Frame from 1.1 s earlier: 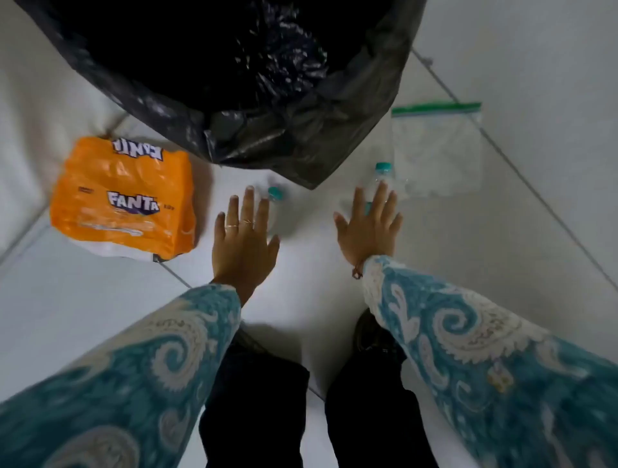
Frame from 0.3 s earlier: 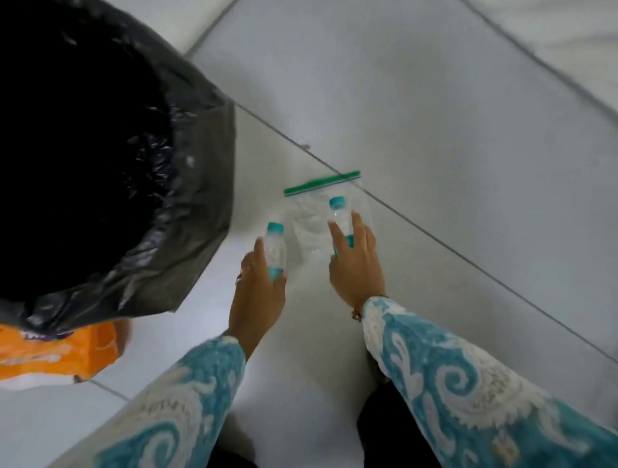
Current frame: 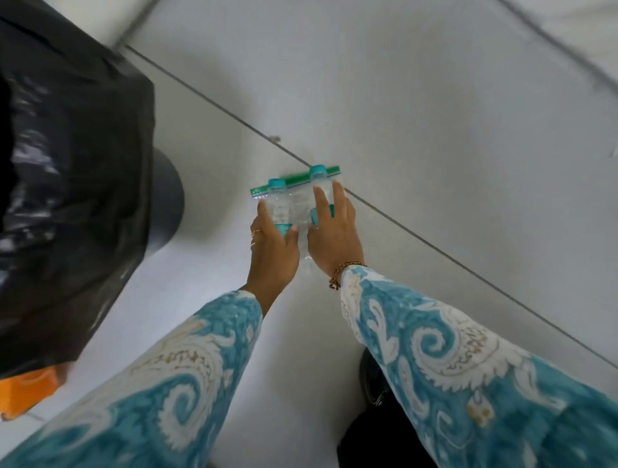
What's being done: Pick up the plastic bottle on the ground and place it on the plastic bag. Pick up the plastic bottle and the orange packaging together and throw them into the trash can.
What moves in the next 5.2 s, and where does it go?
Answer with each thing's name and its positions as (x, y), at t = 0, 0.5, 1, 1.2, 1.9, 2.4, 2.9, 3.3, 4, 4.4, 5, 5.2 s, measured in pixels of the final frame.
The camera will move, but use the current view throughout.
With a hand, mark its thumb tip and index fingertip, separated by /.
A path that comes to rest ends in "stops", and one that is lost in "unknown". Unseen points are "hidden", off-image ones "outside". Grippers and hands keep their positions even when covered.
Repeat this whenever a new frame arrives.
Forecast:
small clear bottle with teal cap: (280, 212) (296, 212) (273, 253) (213, 329) outside outside outside outside outside outside hidden outside
small clear bottle with teal cap: (323, 200) (324, 202) (303, 236) (244, 308) outside outside outside (21, 368) (2, 385) outside hidden outside
clear zip bag with green seal: (300, 214) (300, 214) (291, 257) (232, 327) outside outside outside (4, 387) outside outside hidden outside
orange Fanta packaging: (26, 391) (26, 391) (26, 391) (26, 391) (26, 391) (26, 391) (26, 391) (69, 361) (62, 375) outside outside outside
left hand: (294, 224)/(265, 195) (294, 202)/(268, 201) (269, 244)/(255, 239) (200, 324)/(191, 313) outside outside outside outside outside outside unknown
right hand: (309, 222)/(320, 188) (320, 210)/(337, 201) (295, 243)/(303, 241) (233, 318)/(242, 314) outside outside outside (11, 392)/(31, 336) outside/(16, 370) outside unknown

